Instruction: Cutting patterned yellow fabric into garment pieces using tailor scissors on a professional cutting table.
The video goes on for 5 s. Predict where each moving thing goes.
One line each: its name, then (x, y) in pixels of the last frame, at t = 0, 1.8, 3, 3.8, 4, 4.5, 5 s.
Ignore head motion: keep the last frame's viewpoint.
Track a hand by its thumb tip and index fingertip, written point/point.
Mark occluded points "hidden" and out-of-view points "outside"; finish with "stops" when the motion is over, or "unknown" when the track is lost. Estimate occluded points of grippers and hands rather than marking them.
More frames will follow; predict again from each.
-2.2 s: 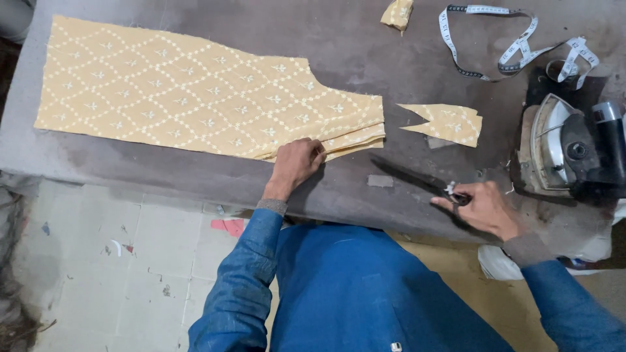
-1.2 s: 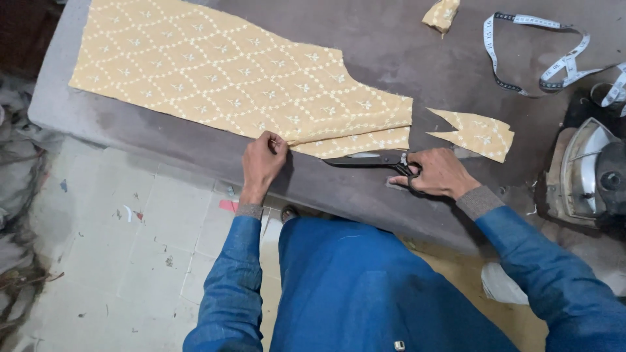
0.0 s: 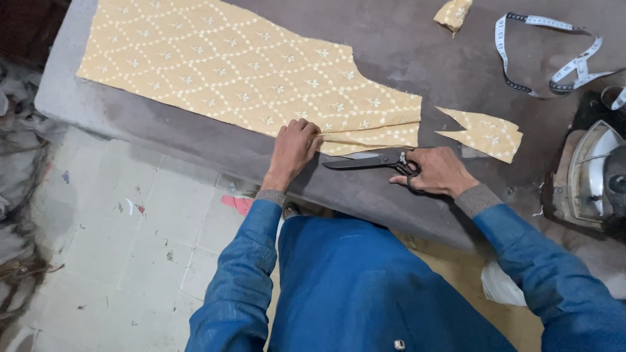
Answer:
black tailor scissors: (384, 161) (483, 129) stops
large yellow patterned garment panel: (243, 74) (240, 72) (251, 65) (249, 66) (251, 69) (251, 69) (245, 76)
left hand: (322, 140)/(317, 135) (340, 127)/(338, 108) (395, 148)/(395, 139) (362, 149)/(357, 120) (345, 173)/(341, 133) (340, 184)/(340, 141) (336, 169)/(337, 165)
right hand: (395, 180)/(418, 172) (256, 156)/(271, 85) (420, 141)/(418, 138) (420, 152)/(416, 147) (420, 153)/(417, 147) (421, 155)/(418, 146) (505, 169)/(513, 149)

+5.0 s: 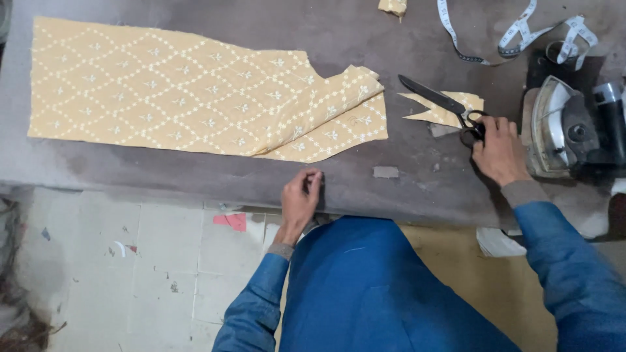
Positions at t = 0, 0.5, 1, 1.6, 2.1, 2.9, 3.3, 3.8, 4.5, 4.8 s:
black tailor scissors: (452, 107) (452, 107) (470, 114) (435, 123) (431, 123) (425, 124) (425, 125) (425, 124) (425, 124) (443, 123)
large yellow patterned garment panel: (205, 96) (205, 96) (205, 96) (205, 96) (293, 115) (302, 113) (305, 112) (309, 111) stops
left hand: (322, 179)/(321, 174) (375, 152)/(376, 148) (379, 155)/(379, 148) (389, 143)/(386, 142) (393, 134)/(389, 136) (392, 135)/(390, 136) (393, 136)/(389, 137) (393, 136)/(390, 137) (393, 136)/(390, 137) (382, 149)/(385, 148)
right hand: (480, 143)/(482, 122) (480, 133)/(490, 119) (499, 118)/(521, 118) (459, 113)/(481, 115) (457, 119)/(478, 116) (448, 121)/(469, 116) (450, 120)/(471, 113) (448, 120)/(472, 111) (448, 121)/(472, 110) (469, 119)/(491, 104)

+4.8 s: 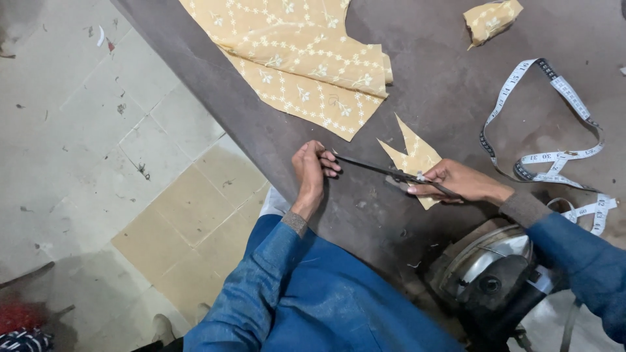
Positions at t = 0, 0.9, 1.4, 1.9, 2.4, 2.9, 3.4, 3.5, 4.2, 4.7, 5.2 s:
black tailor scissors: (395, 173) (493, 121) (483, 131) (480, 141) stops
large yellow patterned garment panel: (291, 45) (291, 45) outside outside outside outside outside outside outside outside outside
left hand: (323, 146)/(329, 148) (316, 152)/(304, 124) (206, 51)/(203, 32) (237, 56)/(249, 7) (229, 71)/(248, 33) (231, 76)/(239, 64) (208, 53)/(217, 47) (210, 53)/(217, 49) (207, 38)/(207, 37) (204, 42)/(209, 41) (201, 42)/(207, 43)
right hand: (412, 191)/(440, 196) (488, 160)/(507, 161) (461, 158)/(474, 165) (292, 88)/(304, 84) (313, 88)/(311, 65) (340, 130)/(343, 121) (348, 126)/(350, 118) (348, 119)/(353, 113) (273, 79)/(253, 118) (322, 92)/(327, 106) (341, 105)/(346, 112)

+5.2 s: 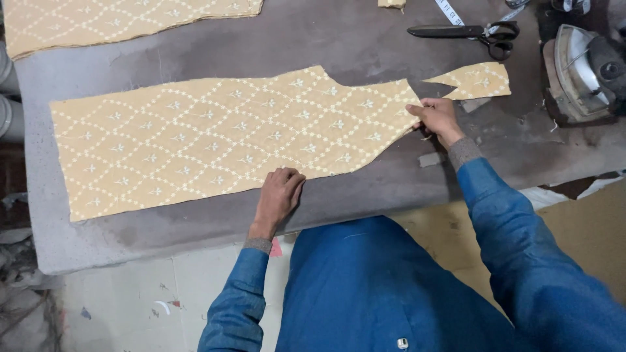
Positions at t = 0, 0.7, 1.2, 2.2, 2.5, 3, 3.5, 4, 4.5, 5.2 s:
large yellow patterned garment panel: (235, 135) (238, 134) (235, 135) (226, 136) (234, 133) (231, 139) (239, 136) (239, 137) (263, 133) (266, 135)
left hand: (302, 183)/(303, 180) (302, 183)/(304, 180) (297, 183)/(296, 179) (267, 217)/(248, 185) (115, 214)/(93, 220) (77, 221)/(67, 226) (82, 216)/(66, 220) (267, 182)/(252, 165) (379, 192)/(366, 159) (371, 184)/(360, 161)
right hand: (408, 106)/(412, 107) (415, 113)/(419, 109) (414, 115)/(418, 112) (408, 115)/(418, 115) (407, 115)/(416, 114) (415, 115)/(427, 118) (421, 114)/(427, 117) (425, 118)/(427, 114) (431, 106)/(430, 104) (427, 108)/(428, 105)

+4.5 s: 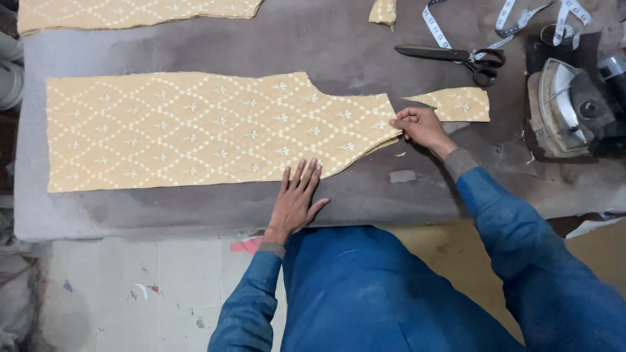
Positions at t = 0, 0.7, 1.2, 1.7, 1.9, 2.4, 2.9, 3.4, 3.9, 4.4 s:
black tailor scissors: (457, 57) (457, 57) (457, 57) (457, 57) (454, 59) (450, 57) (467, 83) (455, 147) (458, 146) (453, 148)
large yellow patterned garment panel: (223, 128) (228, 131) (223, 127) (222, 127) (226, 125) (237, 121) (238, 121) (239, 121) (240, 119) (233, 123)
left hand: (331, 200)/(323, 166) (327, 191)/(318, 168) (319, 180)/(317, 174) (315, 164)/(311, 160) (317, 167)/(316, 160) (349, 168)/(342, 163) (350, 166)/(342, 163) (345, 163)/(341, 161) (341, 160)/(346, 157) (342, 161)/(338, 153)
right hand: (395, 122)/(396, 120) (392, 124)/(395, 121) (395, 136)/(399, 130) (475, 80)/(480, 66) (502, 69)/(506, 51) (489, 71)/(484, 54) (509, 99)/(506, 89) (496, 153)/(499, 149) (499, 154)/(493, 138) (496, 153)/(492, 144)

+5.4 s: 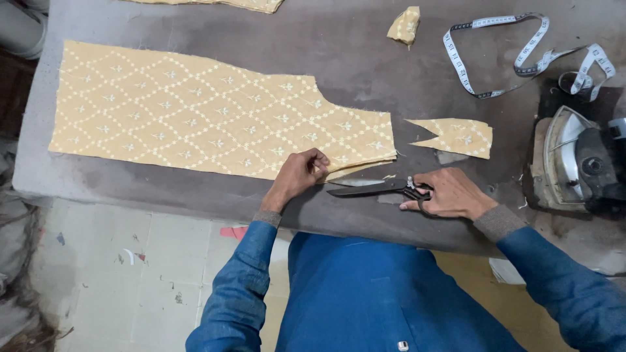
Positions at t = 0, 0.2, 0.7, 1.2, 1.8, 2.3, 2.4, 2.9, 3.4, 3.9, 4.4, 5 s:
black tailor scissors: (391, 187) (392, 187) (368, 186) (367, 182) (349, 181) stops
left hand: (326, 174)/(328, 164) (327, 174)/(329, 165) (299, 181)/(303, 166) (302, 187)/(301, 173) (301, 182)/(299, 175) (275, 169)/(279, 165) (271, 168)/(276, 165) (277, 167)/(264, 141) (293, 154)/(279, 127) (307, 152)/(292, 117) stops
right hand: (405, 204)/(429, 196) (404, 204)/(429, 196) (382, 202)/(403, 192) (384, 198)/(403, 189) (362, 201)/(380, 186) (360, 202)/(376, 186) (360, 202)/(377, 187) (359, 200)/(377, 187) (361, 200)/(378, 187) (362, 198)/(378, 186) (363, 198)/(381, 187) (362, 200)/(381, 191)

